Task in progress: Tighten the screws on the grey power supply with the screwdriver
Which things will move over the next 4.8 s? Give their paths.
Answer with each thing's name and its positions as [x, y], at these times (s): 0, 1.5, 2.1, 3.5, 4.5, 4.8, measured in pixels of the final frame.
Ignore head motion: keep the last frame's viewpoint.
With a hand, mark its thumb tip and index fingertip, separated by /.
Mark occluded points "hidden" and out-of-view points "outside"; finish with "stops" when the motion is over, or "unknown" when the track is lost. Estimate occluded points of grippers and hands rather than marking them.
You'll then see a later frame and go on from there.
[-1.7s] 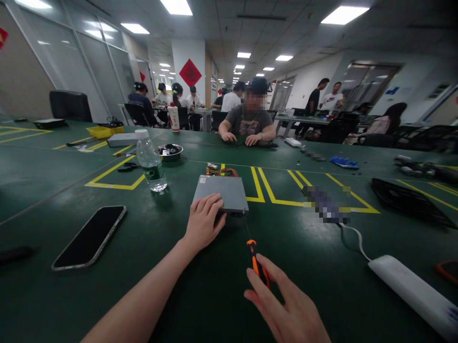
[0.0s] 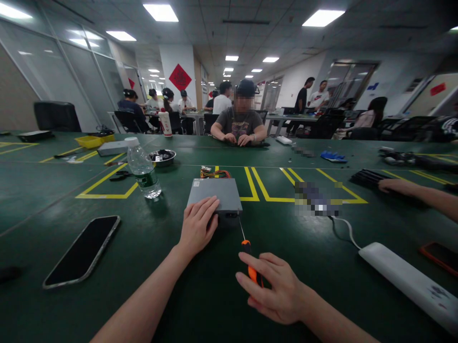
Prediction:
orange and black screwdriver: [248, 253] [243, 257] [236, 258] [233, 255] [225, 257] [225, 256]
right hand: [254, 299]/[241, 278] [243, 302]/[238, 277] [238, 308]/[234, 277] [230, 293]/[228, 280] [223, 311]/[218, 285] [227, 303]/[225, 287]

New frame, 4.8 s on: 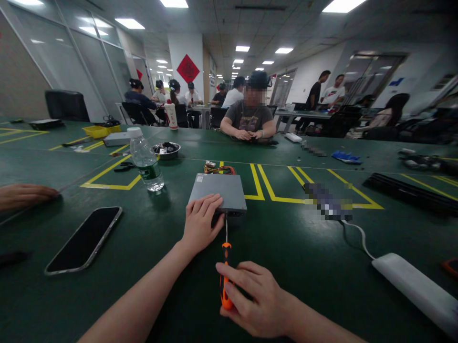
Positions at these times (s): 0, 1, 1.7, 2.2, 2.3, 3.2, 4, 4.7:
right hand: [226, 309]/[225, 291] [222, 304]/[225, 293] [229, 291]/[221, 290] [228, 296]/[223, 294] [223, 302]/[219, 291] [224, 296]/[220, 299] [229, 299]/[222, 293] [223, 304]/[213, 288]

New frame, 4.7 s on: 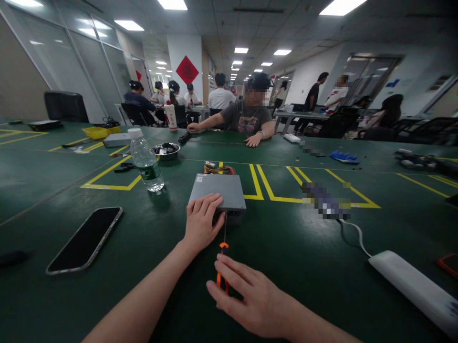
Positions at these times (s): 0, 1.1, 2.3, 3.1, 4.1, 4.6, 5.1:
orange and black screwdriver: [223, 256] [228, 256] [248, 261] [254, 254] [251, 253] stops
right hand: [223, 300]/[213, 285] [230, 294]/[226, 287] [254, 295]/[243, 283] [260, 284]/[250, 275] [248, 289]/[248, 288] [259, 294]/[248, 280] [256, 298]/[243, 278]

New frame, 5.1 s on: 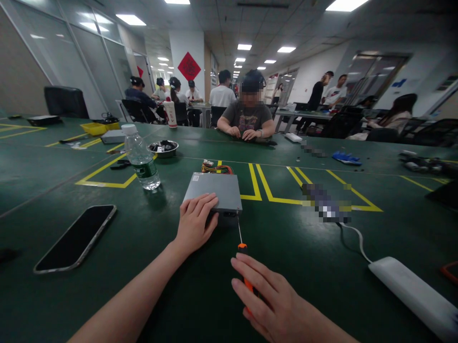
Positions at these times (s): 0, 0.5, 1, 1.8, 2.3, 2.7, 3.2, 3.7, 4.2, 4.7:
right hand: [247, 306]/[234, 284] [245, 312]/[231, 291] [241, 311]/[230, 289] [236, 305]/[239, 296] [239, 312]/[239, 289] [239, 312]/[238, 295] [242, 296]/[238, 290] [238, 303]/[241, 295] [246, 315]/[234, 289] [242, 313]/[231, 288]

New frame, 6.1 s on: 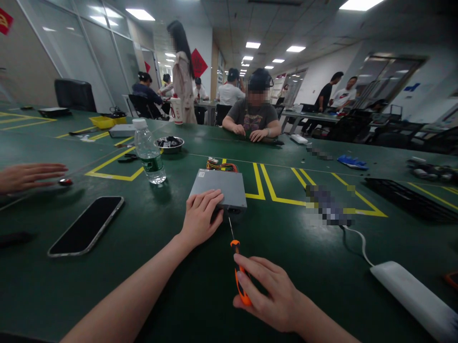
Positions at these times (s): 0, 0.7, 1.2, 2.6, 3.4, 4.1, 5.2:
orange and black screwdriver: [237, 254] [236, 252] [232, 253] [226, 253] stops
right hand: [241, 298]/[239, 283] [242, 289]/[236, 278] [235, 296]/[227, 278] [223, 306]/[220, 278] [221, 303]/[221, 281] [219, 298]/[216, 282] [222, 299]/[218, 274]

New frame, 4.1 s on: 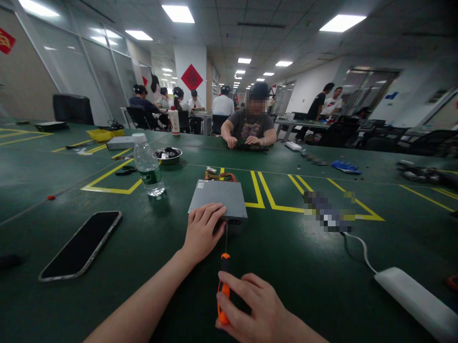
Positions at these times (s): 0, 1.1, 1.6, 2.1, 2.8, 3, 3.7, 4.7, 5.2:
orange and black screwdriver: [225, 268] [228, 270] [251, 270] [256, 267] [248, 271] [246, 270] [251, 269] [248, 270] [247, 270]
right hand: [224, 320]/[220, 301] [227, 321]/[222, 292] [257, 309]/[253, 294] [260, 301]/[258, 289] [249, 314]/[242, 297] [253, 322]/[241, 296] [252, 322]/[251, 297] [249, 334]/[247, 292] [248, 322]/[245, 297]

